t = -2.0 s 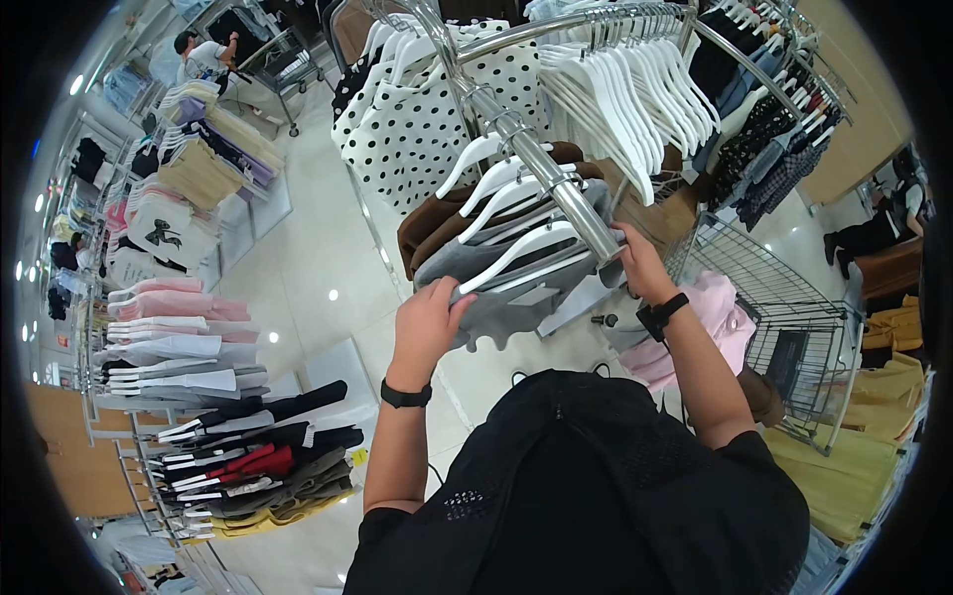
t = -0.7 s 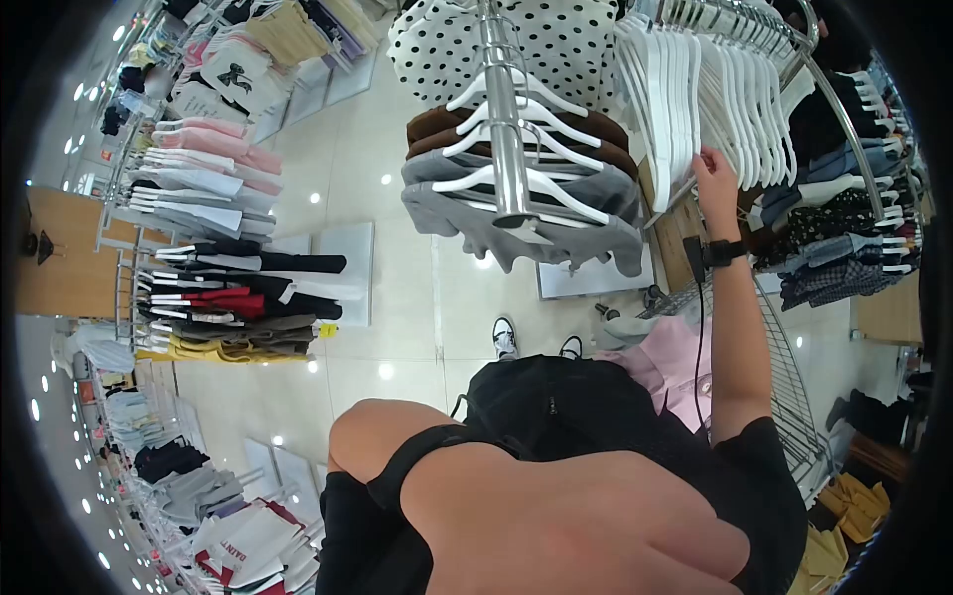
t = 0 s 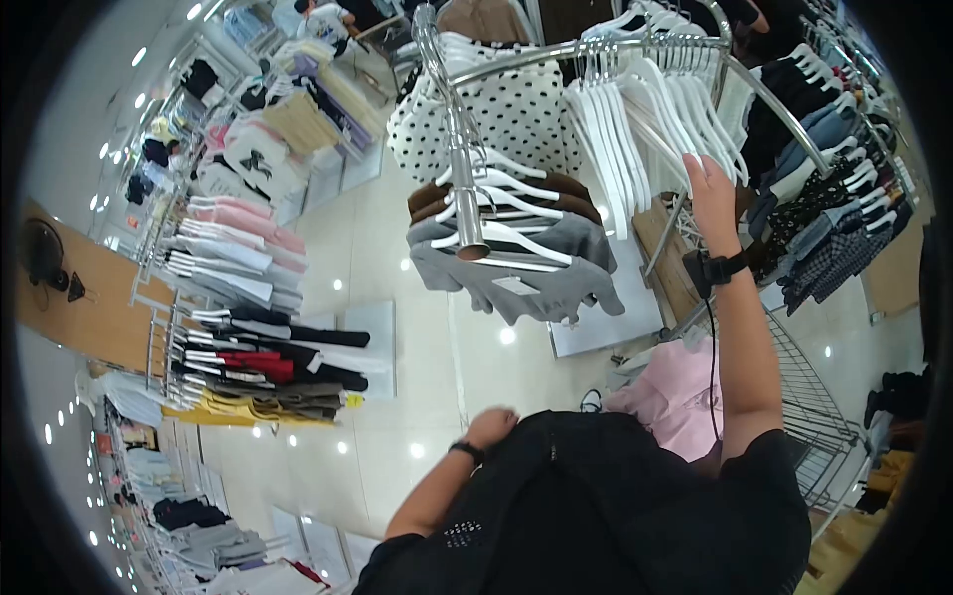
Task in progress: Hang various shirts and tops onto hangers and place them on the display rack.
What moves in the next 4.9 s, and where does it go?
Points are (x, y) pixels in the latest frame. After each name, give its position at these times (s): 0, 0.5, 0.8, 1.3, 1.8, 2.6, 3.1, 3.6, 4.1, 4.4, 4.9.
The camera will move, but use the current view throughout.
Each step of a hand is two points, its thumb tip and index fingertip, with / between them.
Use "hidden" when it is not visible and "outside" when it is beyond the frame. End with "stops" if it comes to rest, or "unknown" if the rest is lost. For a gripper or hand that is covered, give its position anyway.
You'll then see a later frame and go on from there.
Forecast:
white hanger: (666, 107) (649, 358) (703, 430) (721, 511) (755, 507) (767, 504) (768, 509) (740, 512) (672, 551) (600, 552) (531, 585)
brown T-shirt with pink print: (708, 492) (708, 492) (708, 492) (708, 492) (708, 492) (724, 490) (774, 537) (709, 546) outside (605, 590) (544, 587)
left hand: (516, 413)/(510, 417) (467, 489)/(466, 487) (488, 473)/(495, 474) (515, 492)/(518, 487) (611, 523)/(607, 519) (740, 485)/(732, 483) outside (682, 590)/(677, 594) outside outside outside/(548, 576)
right hand: (688, 152)/(698, 171) (618, 411)/(622, 416) (631, 487)/(637, 488) (707, 525)/(700, 528) (757, 504)/(741, 509) (751, 511)/(743, 511) (755, 512)/(749, 510) (728, 520)/(718, 504) (662, 556)/(661, 539) (606, 575)/(605, 562) outside/(547, 590)

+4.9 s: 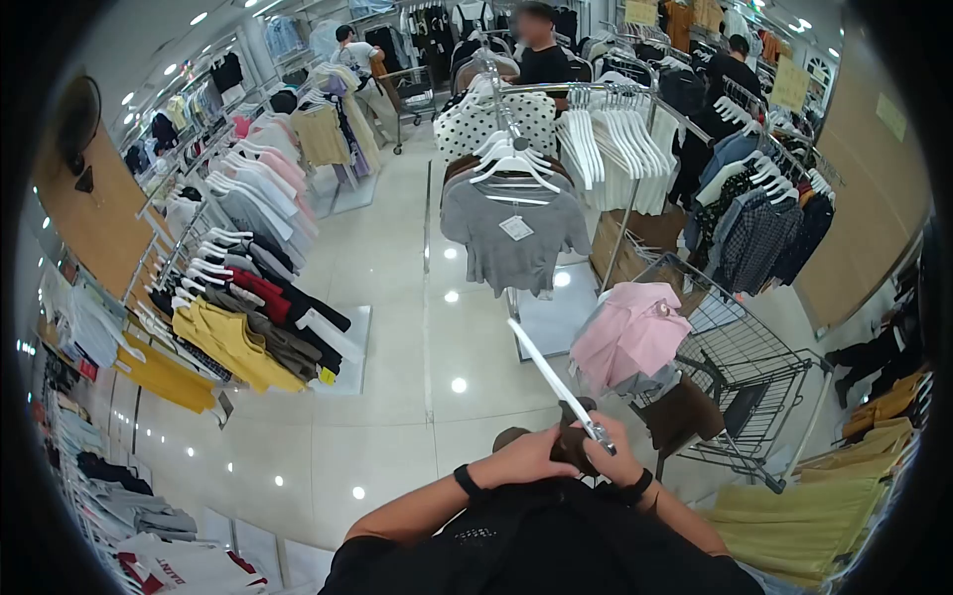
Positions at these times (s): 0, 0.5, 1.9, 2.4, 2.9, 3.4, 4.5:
white hanger: (566, 394) (571, 332) (633, 342) (579, 345) (577, 378) (571, 387) (692, 272)
brown T-shirt with pink print: (569, 440) (500, 378) (632, 398) (605, 410) (560, 430) (548, 421) (485, 421)
left hand: (572, 465)/(570, 430) (444, 341)/(480, 330) (676, 331)/(677, 329) (671, 354)/(671, 348) (556, 381)/(553, 381) (516, 417)/(522, 416) (495, 381)/(509, 381)
right hand: (586, 435)/(577, 424) (562, 380)/(564, 359) (670, 359)/(669, 343) (627, 381)/(629, 346) (603, 391)/(606, 393) (591, 399)/(597, 399) (679, 302)/(651, 329)

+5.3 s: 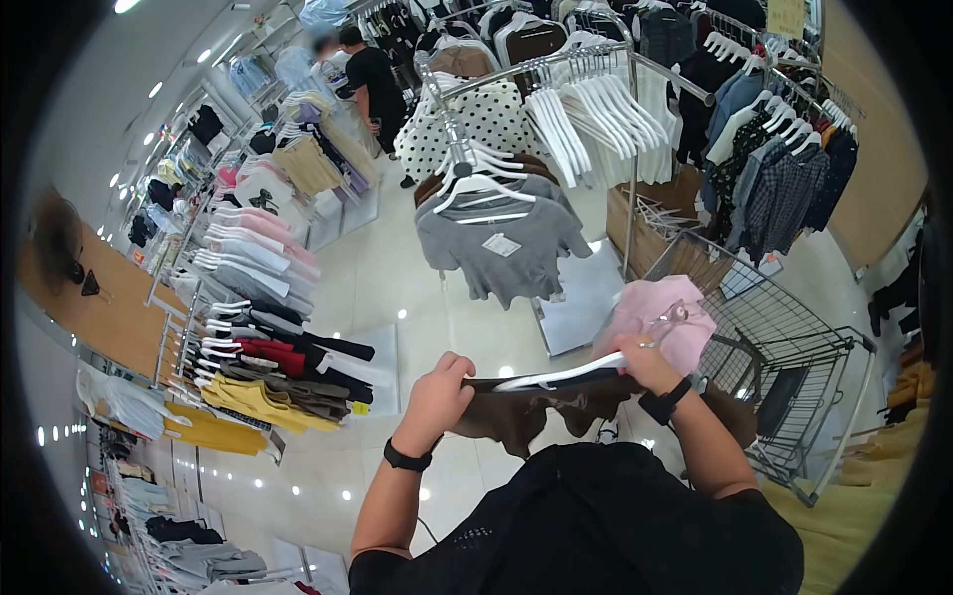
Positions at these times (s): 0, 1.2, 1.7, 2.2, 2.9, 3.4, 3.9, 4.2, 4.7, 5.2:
white hanger: (588, 367) (483, 185) (480, 201) (475, 184) stops
brown T-shirt with pink print: (536, 412) (516, 283) (508, 267) (510, 262) (502, 249) stops
brown T-shirt: (733, 416) hidden hidden hidden (713, 400) (714, 419) (714, 422) (726, 400) (586, 345) (525, 369)
left hand: (462, 382)/(467, 373) (457, 215)/(456, 212) (463, 218)/(461, 214) (461, 197)/(458, 192) (517, 389)/(522, 391) (558, 403)/(564, 404) (556, 433)/(559, 434) (548, 442)/(551, 445) (605, 365)/(620, 346) (542, 376)/(553, 368)
right hand: (618, 335)/(614, 355) (547, 202)/(549, 194) (523, 217)/(526, 207) (527, 193)/(527, 183) (730, 375)/(741, 379) (734, 405)/(738, 409) (736, 407)/(743, 417) (761, 372)/(761, 381) (625, 384)/(647, 383) (542, 395)/(551, 401)

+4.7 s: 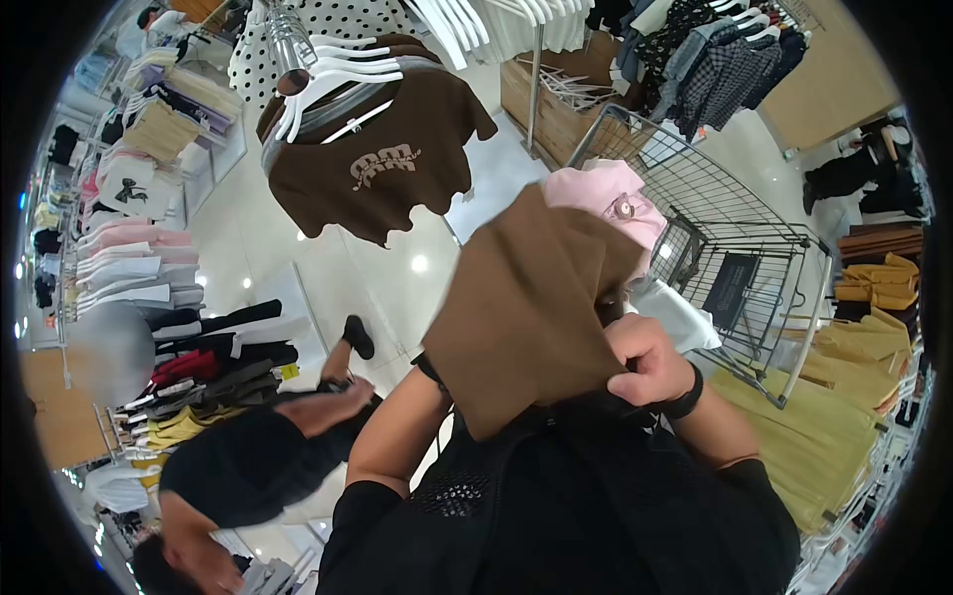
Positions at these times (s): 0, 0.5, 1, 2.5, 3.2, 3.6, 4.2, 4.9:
brown T-shirt: (529, 305) (449, 346) (364, 359) (563, 301) (586, 300) (588, 301) (571, 325) (508, 306)
left hand: (559, 322)/(572, 290) (477, 356)/(489, 339) (346, 363)/(365, 341) (532, 309)/(526, 311) (536, 308)/(534, 313) (541, 331)/(540, 331) (514, 334)/(523, 332) (460, 335)/(463, 329)
right hand: (608, 387)/(632, 368) (483, 379)/(497, 381) (416, 337)/(430, 324) (604, 301)/(606, 294) (621, 269)/(624, 267) (621, 265)/(626, 263) (613, 291)/(618, 295) (542, 265)/(550, 266)

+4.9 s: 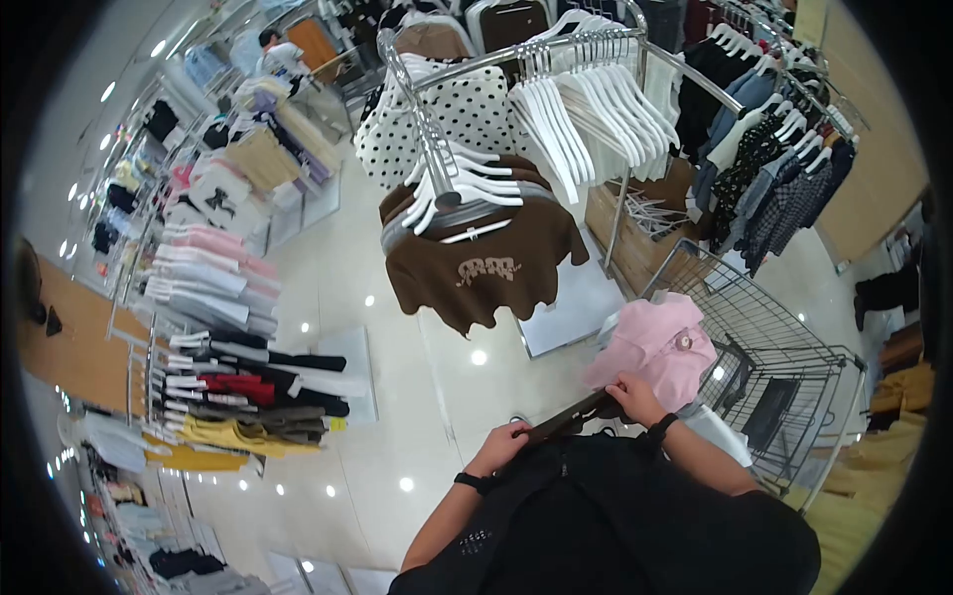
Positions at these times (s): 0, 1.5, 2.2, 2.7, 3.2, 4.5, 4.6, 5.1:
brown T-shirt: (573, 415) (476, 352) (473, 306) (501, 312) (485, 318) (480, 300) (484, 300) (498, 270)
white hanger: hidden (600, 97) (718, 173) (654, 189) (545, 262) (449, 229) (452, 230) (452, 215)
left hand: (527, 433)/(530, 428) (433, 332)/(446, 324) (449, 272)/(453, 288) (482, 252)/(479, 269) (402, 250)/(402, 263) (435, 235)/(433, 245) (446, 243)/(439, 247) (435, 232)/(428, 234)
right hand: (609, 384)/(615, 385) (617, 121)/(627, 123) (723, 213)/(725, 206) (668, 177)/(643, 201) (577, 216)/(567, 246) (459, 208)/(453, 206) (467, 216)/(468, 206) (780, 321)/(730, 254)

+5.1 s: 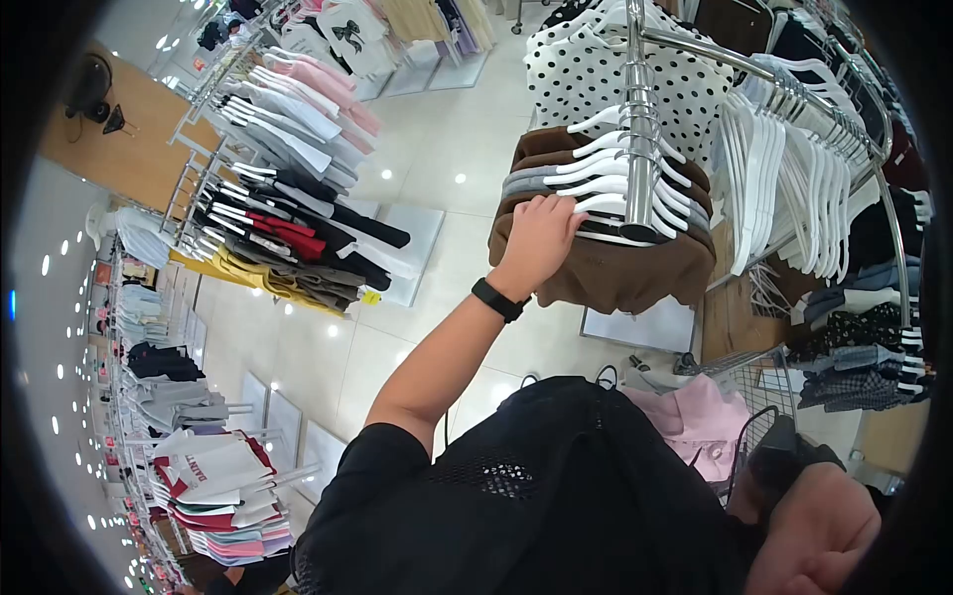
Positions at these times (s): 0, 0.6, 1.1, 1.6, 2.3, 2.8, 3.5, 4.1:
white top: hidden hidden hidden (668, 536) (669, 538) (681, 539) (689, 567) (682, 559)
left hand: (581, 212)/(572, 208) (568, 223)/(581, 203) (512, 320)/(516, 312) (468, 396)/(468, 395) (545, 433)/(544, 434) (541, 465)/(539, 466) (676, 541)/(672, 542) (666, 547)/(672, 531)

